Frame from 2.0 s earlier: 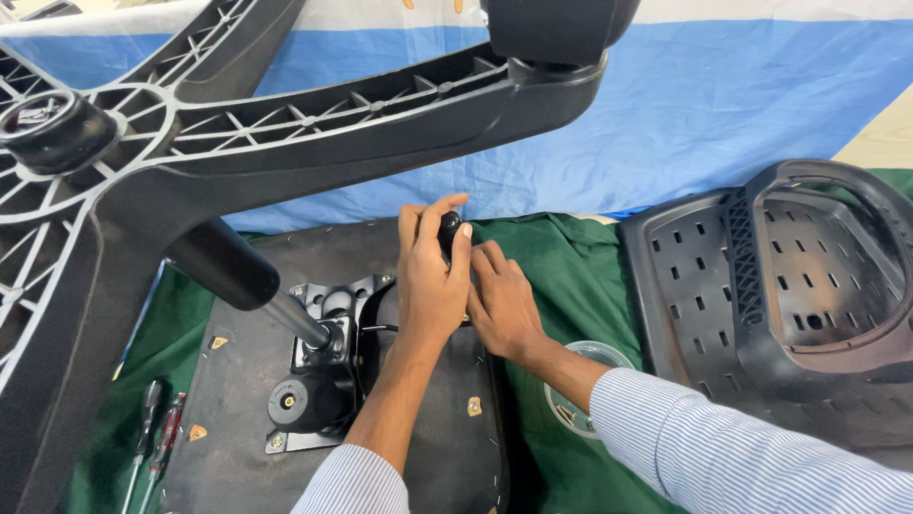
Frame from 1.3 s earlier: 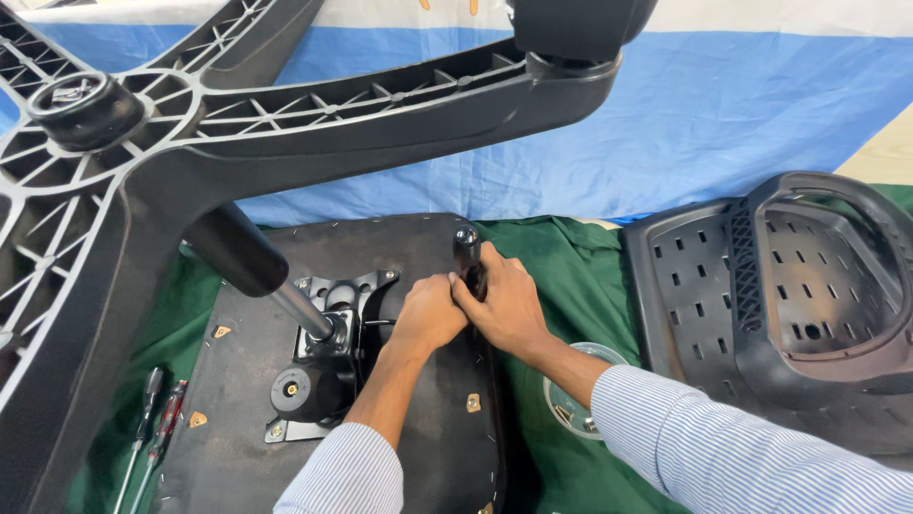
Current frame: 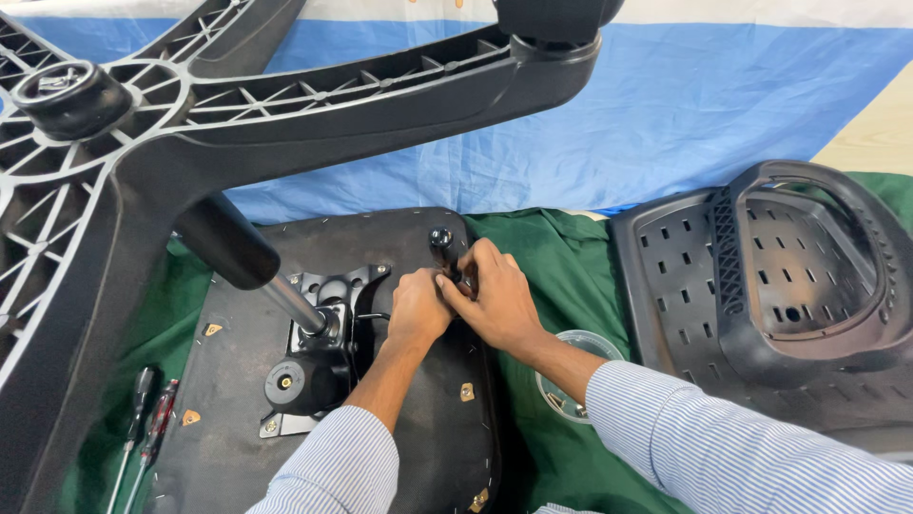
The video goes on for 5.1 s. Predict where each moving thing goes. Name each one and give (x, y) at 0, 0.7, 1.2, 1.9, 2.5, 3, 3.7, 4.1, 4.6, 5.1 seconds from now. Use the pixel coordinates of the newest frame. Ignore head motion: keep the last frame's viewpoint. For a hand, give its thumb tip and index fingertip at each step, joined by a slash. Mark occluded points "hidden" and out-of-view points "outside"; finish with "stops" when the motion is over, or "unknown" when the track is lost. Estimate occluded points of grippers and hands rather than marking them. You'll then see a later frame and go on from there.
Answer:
black-handled screwdriver: (448, 257) (455, 244) (456, 247) (453, 243) (463, 241) (442, 227) (440, 241) (459, 244) (461, 286) (461, 280)
left hand: (460, 292)/(460, 290) (454, 293)/(449, 290) (449, 296)/(459, 281) (472, 213)/(472, 216) (447, 201)/(463, 209) (458, 208)/(442, 207) (443, 214)/(445, 197) (457, 225)/(466, 200) (426, 308)/(433, 295) (454, 298)/(434, 293)
right hand: (442, 283)/(469, 273) (446, 270)/(469, 263) (453, 270)/(469, 254) (451, 283)/(459, 241) (454, 286)/(464, 269) (449, 282)/(468, 269) (447, 277)/(459, 263) (453, 273)/(470, 274) (438, 287)/(463, 290) (435, 281)/(465, 293)

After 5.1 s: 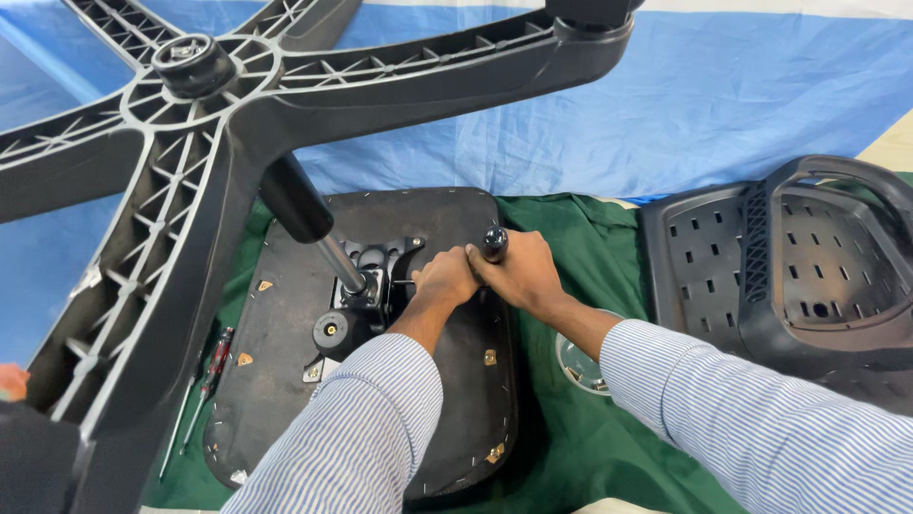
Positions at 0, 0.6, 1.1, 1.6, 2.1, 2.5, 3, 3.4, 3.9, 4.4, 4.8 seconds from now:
black-handled screwdriver: (492, 250) (502, 220) (515, 227) (503, 216) (487, 243) (501, 242) (492, 247) (495, 247) (480, 230) (492, 235) (490, 237)
left hand: (484, 270)/(465, 265) (494, 276)/(488, 268) (500, 278)/(490, 273) (499, 271)/(492, 267) (493, 281)/(485, 277) (487, 280)/(487, 274) (486, 280)/(485, 282) (490, 281)/(487, 271) stops
right hand: (469, 249)/(495, 263) (490, 239)/(484, 223) (493, 235)/(505, 238) (490, 218)/(488, 194) (473, 219)/(472, 214) (487, 202)/(504, 197) (496, 233)/(482, 217) (478, 216)/(492, 210) (476, 199)/(455, 213) (475, 205)/(494, 201) (472, 202)/(454, 210)

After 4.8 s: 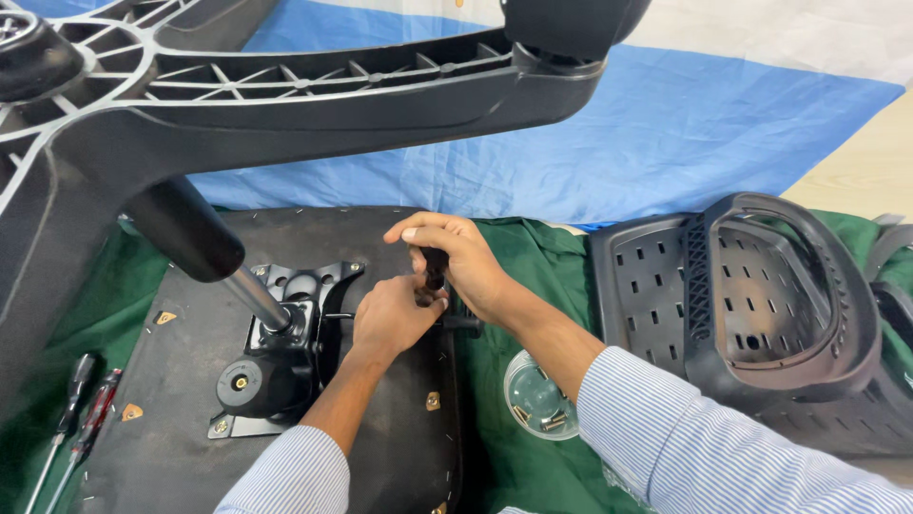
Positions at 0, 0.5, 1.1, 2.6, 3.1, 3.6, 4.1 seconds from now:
black-handled screwdriver: (434, 270) (449, 271) (426, 273) (439, 258) (440, 249) (454, 258) (438, 256)
left hand: (439, 304)/(432, 298) (467, 293)/(431, 240) (446, 269)/(429, 242) (425, 228)/(452, 249) (428, 272)/(430, 275) (443, 305)/(443, 296) (435, 298)/(442, 294)
right hand: (412, 233)/(391, 241) (442, 221)/(425, 239) (425, 231)/(399, 239) (445, 224)/(424, 246) (434, 213)/(441, 222) (440, 220)/(445, 233) (441, 213)/(424, 230)

